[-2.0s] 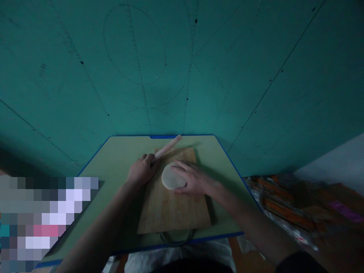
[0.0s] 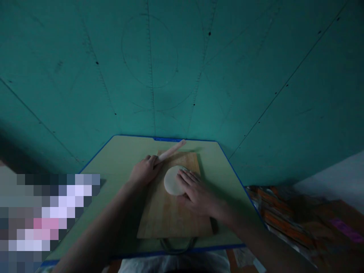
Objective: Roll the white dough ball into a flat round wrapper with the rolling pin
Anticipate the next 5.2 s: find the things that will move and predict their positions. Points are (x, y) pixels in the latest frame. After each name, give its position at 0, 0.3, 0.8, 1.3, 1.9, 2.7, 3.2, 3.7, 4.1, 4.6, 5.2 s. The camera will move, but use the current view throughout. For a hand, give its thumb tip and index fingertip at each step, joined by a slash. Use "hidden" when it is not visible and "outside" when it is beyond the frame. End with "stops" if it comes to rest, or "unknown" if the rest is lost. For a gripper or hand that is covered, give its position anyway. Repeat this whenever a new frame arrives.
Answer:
wooden rolling pin: (164, 155) (164, 155) (164, 156) (166, 156) (210, 149) (208, 152) (205, 153) stops
white dough: (176, 180) (180, 179) (177, 182) (177, 181) (181, 181) (175, 177) (176, 178) (177, 178) (171, 172) (176, 175) (176, 175)
wooden cutting board: (176, 195) (176, 195) (176, 195) (176, 195) (176, 195) (170, 189) (170, 190) (170, 190) (164, 183) (171, 187) (169, 187)
left hand: (160, 164)/(156, 163) (158, 163)/(156, 163) (159, 163)/(157, 162) (158, 163)/(158, 163) (189, 178)/(185, 167) (180, 181)/(175, 164) (186, 181)/(183, 168) (185, 179)/(184, 169) (179, 172)/(178, 164) (184, 176)/(182, 167) (182, 177)/(182, 168)
right hand: (174, 198)/(175, 177) (147, 197)/(155, 174) (168, 175)/(173, 161) (191, 177)/(191, 162) (212, 160)/(214, 164) (210, 162)/(211, 167) stops

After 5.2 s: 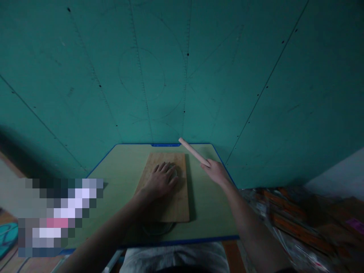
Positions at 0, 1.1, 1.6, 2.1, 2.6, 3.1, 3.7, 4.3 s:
white dough: (170, 175) (169, 179) (169, 179) (169, 178) (169, 176) (168, 174) (167, 179) (165, 181)
left hand: (176, 177)/(176, 169) (176, 179)/(176, 173) (176, 179)/(176, 174) (179, 178)/(177, 174) (179, 177)/(177, 175) (174, 174)/(175, 173) (172, 170)/(172, 173) (170, 169)/(169, 172)

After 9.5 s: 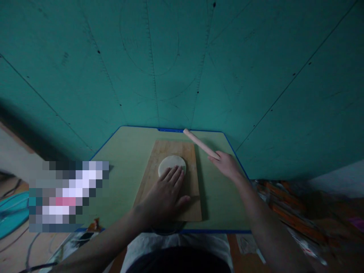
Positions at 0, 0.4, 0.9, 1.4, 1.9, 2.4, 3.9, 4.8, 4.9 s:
wooden rolling pin: (205, 147) (195, 149) (173, 176) (174, 164) (173, 159) (177, 173) (145, 151) (151, 153) (151, 153)
left hand: (190, 198)/(186, 172) (153, 171)/(152, 152) (151, 183)/(160, 171) (159, 165)/(158, 154) (157, 154)/(156, 149) (154, 194)/(162, 170) (140, 174)/(137, 174) (142, 174)/(140, 172) (142, 174)/(141, 172)
right hand: (210, 157)/(213, 162) (203, 161)/(207, 165) (187, 178)/(194, 177) (186, 152)/(184, 149) (185, 144)/(182, 144) (192, 176)/(186, 159) (183, 188)/(181, 171) (180, 191)/(178, 171) (182, 184)/(178, 171)

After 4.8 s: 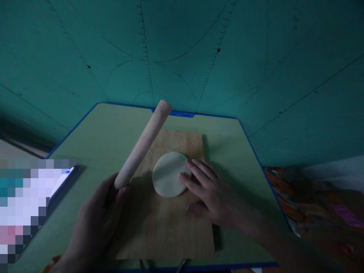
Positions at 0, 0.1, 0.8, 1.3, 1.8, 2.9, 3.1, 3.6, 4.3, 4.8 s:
wooden rolling pin: (140, 150) (140, 150) (142, 151) (143, 151) (144, 151) stops
right hand: (183, 210)/(180, 177) (185, 198)/(179, 177) (190, 183)/(183, 181) (191, 186)/(182, 182) (192, 191)/(183, 175) (172, 212)/(166, 181) (173, 211)/(165, 184) (172, 205)/(170, 171) (172, 211)/(166, 181) (173, 178)/(175, 151)

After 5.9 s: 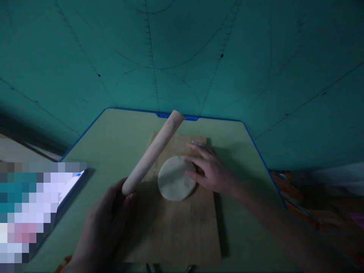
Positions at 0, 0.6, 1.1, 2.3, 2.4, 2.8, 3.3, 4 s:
right hand: (185, 172)/(182, 158) (181, 176)/(178, 156) (185, 172)/(181, 156) (190, 171)/(191, 148) (188, 189)/(184, 163) (197, 212)/(189, 190) (194, 215)/(187, 183) (186, 218)/(183, 180)

